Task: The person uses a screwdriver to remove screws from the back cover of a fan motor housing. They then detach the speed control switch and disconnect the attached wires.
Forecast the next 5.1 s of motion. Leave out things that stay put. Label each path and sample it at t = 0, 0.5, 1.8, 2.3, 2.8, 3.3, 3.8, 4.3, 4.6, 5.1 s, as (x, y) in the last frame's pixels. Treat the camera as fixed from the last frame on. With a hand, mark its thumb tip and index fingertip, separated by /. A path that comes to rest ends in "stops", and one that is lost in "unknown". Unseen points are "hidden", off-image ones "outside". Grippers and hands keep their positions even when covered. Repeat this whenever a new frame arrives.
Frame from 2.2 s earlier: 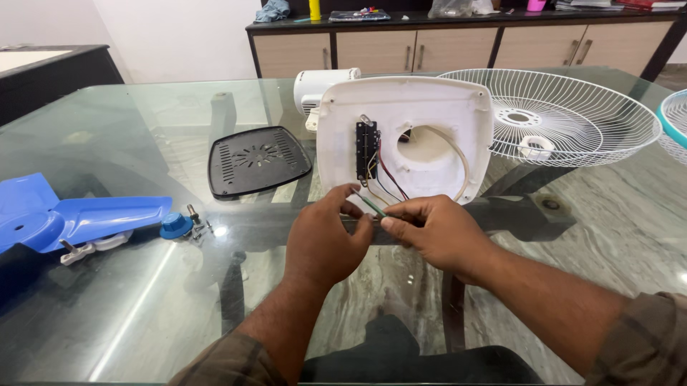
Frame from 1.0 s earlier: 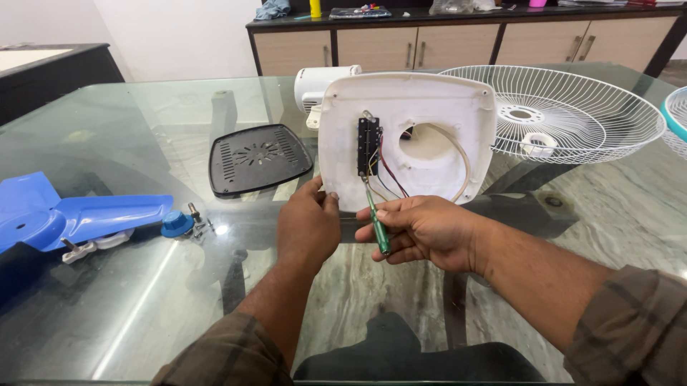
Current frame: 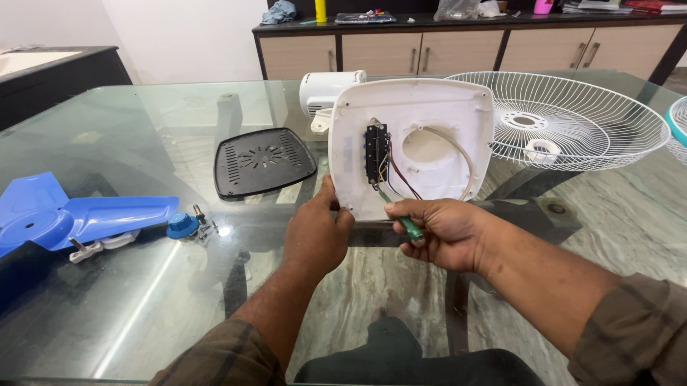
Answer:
green screwdriver: (400, 218) (398, 216) (392, 216) (390, 213) (395, 213) (396, 212) (393, 212) (460, 208) (510, 170) (475, 185)
white fan base with motor housing: (412, 147) (412, 147) (410, 145) (409, 143) (412, 143) (410, 144) (410, 142) (405, 141) (413, 142) (394, 152)
left hand: (346, 212)/(341, 177) (399, 234)/(321, 164) (406, 248)/(321, 166) (407, 250)/(322, 167) (408, 253)/(325, 167) (407, 249)/(324, 168) (407, 248)/(325, 167) (345, 204)/(301, 169) (351, 209)/(312, 169) (339, 201)/(303, 168)
right hand: (390, 209)/(394, 216) (385, 205)/(393, 217) (399, 210)/(383, 216) (403, 210)/(388, 217) (391, 208)/(387, 218) (395, 208)/(396, 217) (396, 208)/(391, 215) (442, 198)/(450, 195) (473, 174)/(493, 158) (449, 197)/(479, 175)

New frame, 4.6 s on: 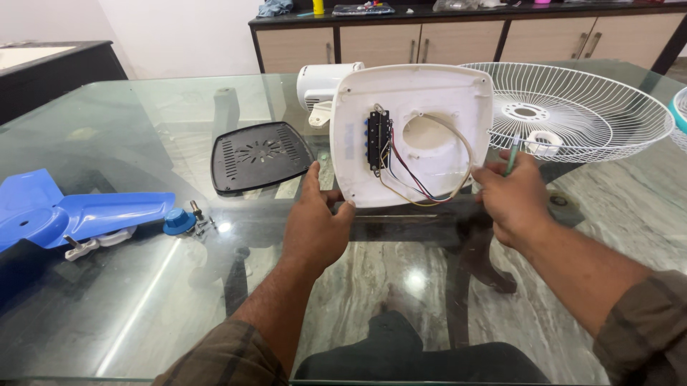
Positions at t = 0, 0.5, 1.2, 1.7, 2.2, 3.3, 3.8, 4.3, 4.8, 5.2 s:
green screwdriver: (510, 163) (475, 179) (460, 193) (460, 186) (461, 186) (472, 175) (482, 171) (480, 173) (495, 172) (469, 165)
white fan base with motor housing: (411, 135) (392, 145) (385, 150) (387, 149) (387, 149) (398, 142) (407, 141) stops
small metal screw: (378, 174) (378, 174) (335, 185) (340, 183) hidden hidden hidden hidden hidden hidden
left hand: (349, 204)/(309, 163) (337, 196)/(300, 162) (338, 188)/(329, 189) (343, 185)/(336, 187) (341, 181)/(330, 192) (331, 183)/(324, 188) (259, 206)/(251, 209) (262, 212)/(242, 200) (273, 206)/(262, 192) (297, 184)/(286, 174)
right hand: (472, 167)/(492, 151) (448, 191)/(478, 168) (445, 201)/(445, 180) (448, 197)/(446, 181) (449, 196)/(447, 182) (459, 182)/(487, 151) (465, 178)/(491, 155) (462, 179)/(491, 158) (483, 184)/(496, 163) (452, 183)/(455, 150)

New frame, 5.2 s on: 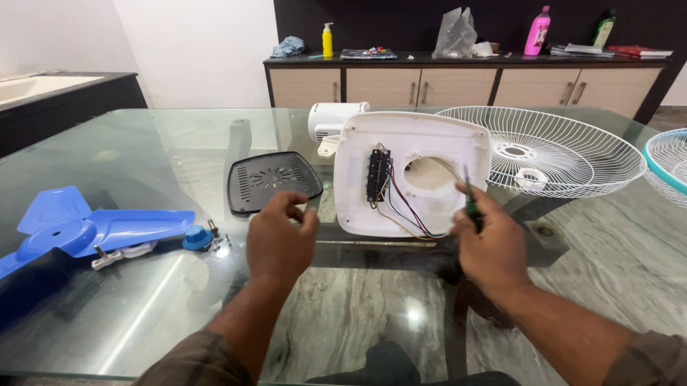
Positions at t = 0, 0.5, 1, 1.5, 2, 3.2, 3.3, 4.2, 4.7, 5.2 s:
green screwdriver: (471, 202) (390, 218) (437, 202) (504, 193) (498, 198) (446, 231) (438, 239) (453, 221) (442, 230) (440, 230)
black speed switch with blue buttons: (378, 176) (377, 177) (375, 176) (376, 181) (383, 191) (396, 226) (397, 229) (385, 225) (377, 234) (381, 242)
bundle of coloured wires: (409, 217) (409, 217) (409, 217) (409, 217) (409, 217) (427, 248) (431, 252) (423, 241) (414, 248) (415, 255)
left hand: (312, 212)/(302, 203) (382, 190)/(381, 196) (376, 208)/(369, 204) (376, 228)/(363, 204) (388, 229)/(370, 210) (410, 249)/(379, 230) (416, 251)/(382, 233) (395, 233)/(386, 248) (389, 244)/(366, 225) (390, 249)/(373, 228)
right hand: (455, 217)/(458, 187) (386, 228)/(381, 225) (426, 211)/(429, 227) (469, 213)/(505, 199) (468, 217)/(494, 211) (425, 264)/(441, 239) (415, 272)/(435, 245) (431, 250)/(450, 238) (425, 264)/(438, 242) (430, 254)/(444, 244)

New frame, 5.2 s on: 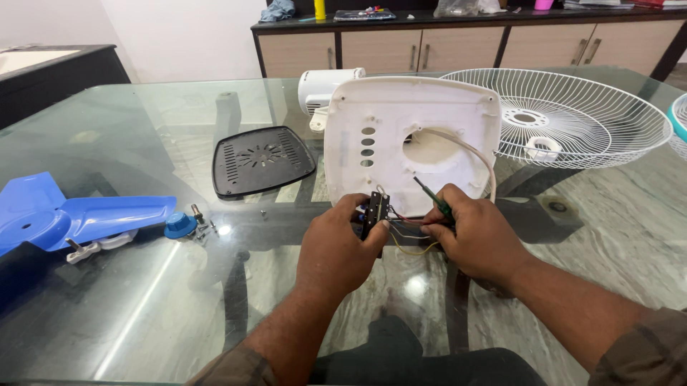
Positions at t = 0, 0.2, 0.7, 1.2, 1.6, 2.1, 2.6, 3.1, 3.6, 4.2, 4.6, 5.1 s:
black speed switch with blue buttons: (376, 217) (378, 219) (380, 221) (381, 226) (383, 227) (382, 229) (380, 225) (375, 223) (371, 222) (367, 221) (369, 223) (379, 232)
bundle of coloured wires: (412, 228) (414, 228) (412, 234) (415, 235) (410, 237) (406, 239) (405, 237) (401, 237) (397, 233) (398, 232) (403, 235) (405, 239)
left hand: (384, 224)/(367, 202) (384, 225)/(368, 205) (388, 227)/(371, 201) (388, 231)/(372, 207) (390, 236)/(373, 210) (392, 237)/(371, 214) (389, 235)/(366, 216) (381, 233)/(371, 212) (380, 231)/(370, 213) (375, 229)/(363, 216) (378, 226)/(368, 211) (389, 232)/(378, 216)
right hand: (428, 228)/(442, 217) (431, 221)/(449, 213) (413, 253)/(432, 223) (427, 242)/(435, 217) (408, 228)/(430, 217) (406, 228)/(426, 216) (411, 224)/(429, 213) (408, 228)/(426, 219) (404, 233)/(426, 221) (414, 230)/(429, 217) (422, 218)/(437, 212) (405, 231)/(428, 224)

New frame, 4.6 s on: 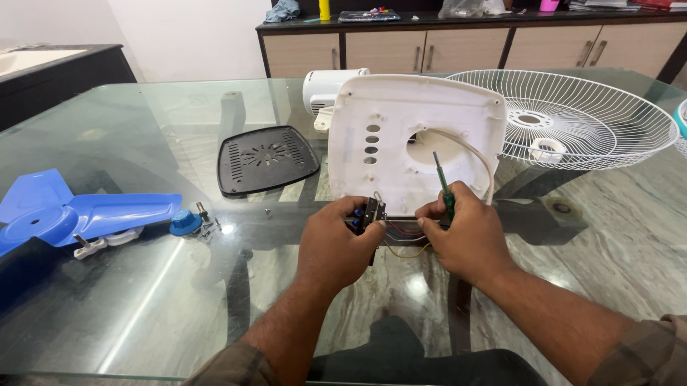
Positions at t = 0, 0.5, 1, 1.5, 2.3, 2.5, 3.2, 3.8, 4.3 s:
green screwdriver: (445, 191) (438, 199) (448, 189) (439, 197) (441, 196) (441, 191) (426, 203) (429, 199) (431, 206)
black speed switch with blue buttons: (370, 222) (380, 231) (381, 234) (376, 218) (372, 220) (373, 221) (372, 213) (367, 211) (372, 218)
left hand: (380, 225)/(370, 210) (391, 231)/(379, 215) (387, 233)/(379, 220) (376, 231)/(384, 197) (383, 230)/(361, 213) (380, 227)/(358, 202) (369, 223)/(361, 189) (370, 221)/(361, 195) (379, 219)/(367, 197)
right hand: (424, 217)/(439, 211) (406, 230)/(429, 223) (415, 222)/(435, 213) (407, 230)/(431, 223) (411, 220)/(433, 214) (412, 222)/(435, 217) (400, 240)/(423, 224) (421, 230)/(429, 215) (415, 240)/(428, 222)

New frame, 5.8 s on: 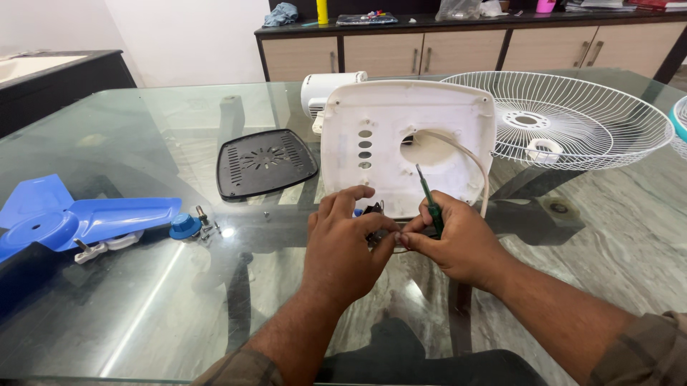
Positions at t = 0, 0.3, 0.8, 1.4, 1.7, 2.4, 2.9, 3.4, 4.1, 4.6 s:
green screwdriver: (432, 202) (437, 198) (451, 192) (440, 195) (453, 190) (428, 221) (426, 218) (432, 209) stops
black speed switch with blue buttons: (372, 221) (376, 221) (377, 224) (385, 228) (384, 229) (376, 226) (385, 216) (371, 211) (371, 220) (372, 223)
left hand: (391, 239)/(389, 230) (387, 232)/(384, 230) (371, 219)/(368, 216) (386, 226)/(380, 226) (379, 220)/(373, 220) (380, 237)/(367, 207) (384, 230)/(378, 208) (373, 228)/(369, 210) (396, 239)/(392, 233) (376, 226)/(372, 225)
right hand: (403, 235)/(427, 227) (405, 230)/(428, 222) (417, 218)/(434, 210) (408, 225)/(429, 216) (420, 214)/(438, 207) (408, 247)/(427, 234) (407, 252)/(422, 234) (420, 238)/(431, 229) (411, 242)/(429, 236) (413, 239)/(431, 232)

